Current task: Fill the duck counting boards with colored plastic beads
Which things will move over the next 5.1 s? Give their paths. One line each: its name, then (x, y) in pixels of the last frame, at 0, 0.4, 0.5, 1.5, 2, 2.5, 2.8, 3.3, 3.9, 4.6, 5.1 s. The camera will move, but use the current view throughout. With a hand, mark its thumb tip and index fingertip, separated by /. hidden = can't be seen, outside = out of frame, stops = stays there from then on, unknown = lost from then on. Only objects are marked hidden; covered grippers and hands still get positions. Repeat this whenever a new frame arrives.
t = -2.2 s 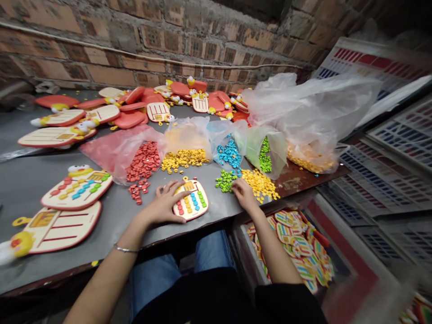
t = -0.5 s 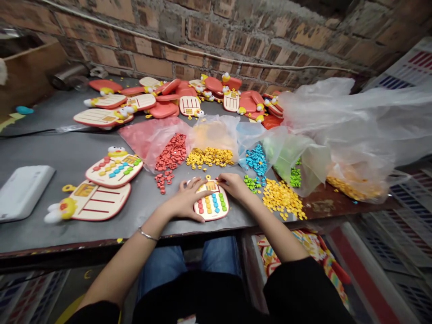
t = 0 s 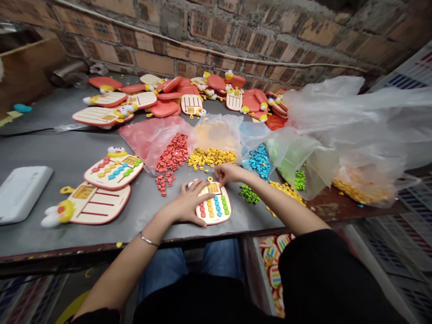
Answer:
duck counting board with four full bead rows: (214, 204) (214, 204) (214, 204) (259, 255) hidden hidden hidden hidden hidden hidden hidden
cream and red duck counting board: (192, 103) (192, 103) (192, 103) (192, 103) (192, 103) (192, 103) (192, 103) (192, 103) (192, 103) (198, 120) (210, 210)
left hand: (208, 226)/(215, 196) (208, 227)/(215, 197) (206, 226)/(215, 196) (209, 211)/(212, 180) (203, 194)/(205, 183) (202, 195)/(203, 188) (202, 195)/(203, 188) (204, 201)/(205, 193) (205, 195)/(204, 190) (198, 196)/(203, 187) (206, 195)/(203, 195)
right hand: (221, 186)/(219, 180) (222, 186)/(219, 179) (220, 186)/(221, 179) (281, 238)/(272, 236) unknown

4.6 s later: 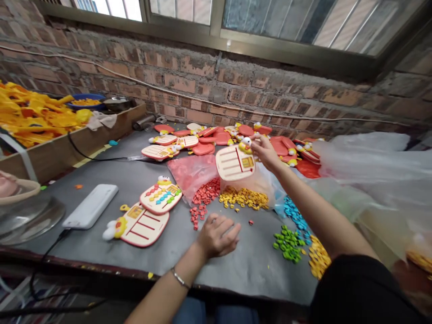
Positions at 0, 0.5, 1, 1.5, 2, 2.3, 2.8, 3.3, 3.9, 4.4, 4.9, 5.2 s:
cream and red duck counting board: (235, 162) (244, 258) (242, 252) (243, 254) (244, 254) (244, 255) (243, 255) (244, 255) (242, 255) (244, 255) (246, 249) (246, 250)
red bead: hidden hidden hidden hidden hidden hidden hidden (249, 236) (242, 270) stops
left hand: (234, 237)/(240, 228) (240, 238)/(236, 237) (222, 215)/(223, 217) (230, 227)/(226, 227) (229, 226)/(226, 227) (230, 226)/(225, 226) (228, 235)/(224, 224) (224, 239)/(227, 226) (221, 238)/(224, 224) (226, 244)/(226, 231) (227, 235)/(233, 217) (228, 244)/(234, 225)
right hand: (248, 144)/(247, 139) (219, 208)/(216, 209) (218, 195)/(215, 195) (249, 228)/(243, 231) (251, 229)/(247, 231) (250, 230)/(247, 233) (249, 230)/(243, 220) (248, 238)/(242, 228) (232, 241)/(226, 235) (205, 208)/(202, 210) (246, 213)/(242, 212) (251, 225)/(247, 225)

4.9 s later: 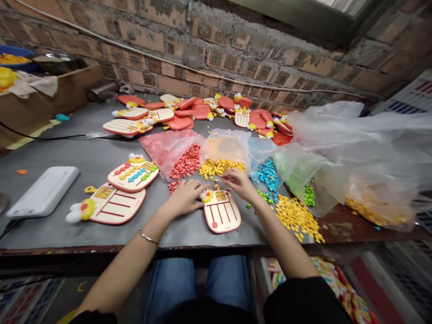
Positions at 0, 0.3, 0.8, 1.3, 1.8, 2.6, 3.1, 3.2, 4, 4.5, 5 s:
red bead: hidden (227, 188) (224, 200) (214, 221) stops
red bead: hidden hidden hidden hidden (229, 194) (222, 201) (213, 215) stops
red bead: hidden hidden hidden hidden hidden hidden hidden hidden (229, 197) (213, 212) (210, 209)
left hand: (206, 203)/(211, 187) (207, 211)/(212, 194) (208, 210)/(210, 195) (207, 210)/(212, 193) (207, 214)/(216, 194) (208, 215)/(213, 197) (209, 212)/(213, 198) (210, 211)/(214, 198) (210, 211)/(213, 198) (209, 211)/(213, 199) (207, 198)/(214, 197)
right hand: (223, 181)/(220, 181) (228, 192)/(225, 193) (223, 203)/(222, 205) (226, 186)/(223, 184) (229, 194)/(225, 195) (223, 203)/(222, 198) (228, 198)/(225, 194) (232, 193)/(230, 191) (228, 200)/(228, 205) (212, 207)/(210, 207) (221, 180)/(218, 181)

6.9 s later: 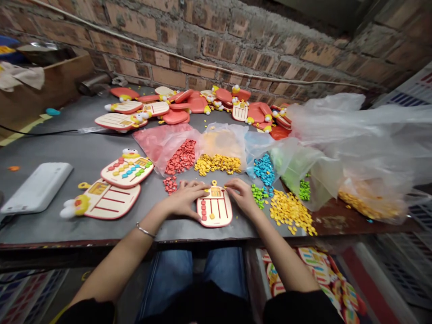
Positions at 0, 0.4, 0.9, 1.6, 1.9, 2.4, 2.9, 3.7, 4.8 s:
yellow bead: hidden (225, 198) (212, 200) (214, 215) stops
yellow bead: hidden hidden hidden hidden hidden (225, 194) (213, 210) stops
yellow bead: hidden hidden hidden hidden hidden hidden hidden (225, 192) (213, 204)
left hand: (204, 219)/(211, 196) (206, 220)/(211, 197) (205, 224)/(213, 198) (206, 229)/(212, 197) (206, 228)/(212, 196) (214, 229)/(211, 196) stops
right hand: (227, 187)/(224, 187) (224, 198)/(221, 201) (216, 200)/(214, 204) (222, 169)/(219, 171) (226, 185)/(223, 185) (226, 198)/(224, 202) (220, 192)/(219, 193) (225, 195)/(223, 198) (215, 203)/(212, 200)

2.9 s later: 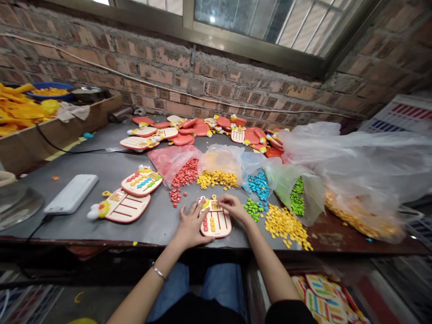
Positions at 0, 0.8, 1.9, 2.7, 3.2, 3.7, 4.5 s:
yellow bead: hidden (223, 204) (212, 214) stops
blue bead: hidden hidden hidden hidden hidden (246, 191) (223, 206)
right hand: (218, 203)/(217, 204) (223, 206)/(221, 209) (213, 212)/(211, 209) (223, 202)/(221, 202) (249, 186)/(247, 186) (245, 193)/(243, 191) (224, 207)/(223, 210)

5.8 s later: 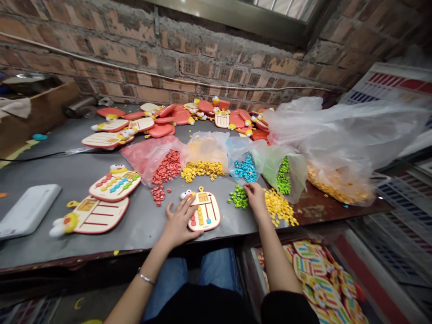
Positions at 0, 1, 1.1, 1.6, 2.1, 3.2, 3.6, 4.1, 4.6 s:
blue bead: (245, 186) (208, 216) stops
blue bead: hidden hidden hidden (247, 189) (210, 193) (207, 212) stops
blue bead: hidden hidden hidden hidden hidden hidden (238, 186) (211, 197) (206, 208)
right hand: (244, 187)/(242, 189) (211, 209)/(211, 211) (228, 196)/(227, 198) (247, 190)/(248, 191) (210, 195)/(209, 196) (245, 186)/(240, 186) (236, 188)/(236, 187) (213, 199)/(209, 201) (216, 204)/(214, 204)

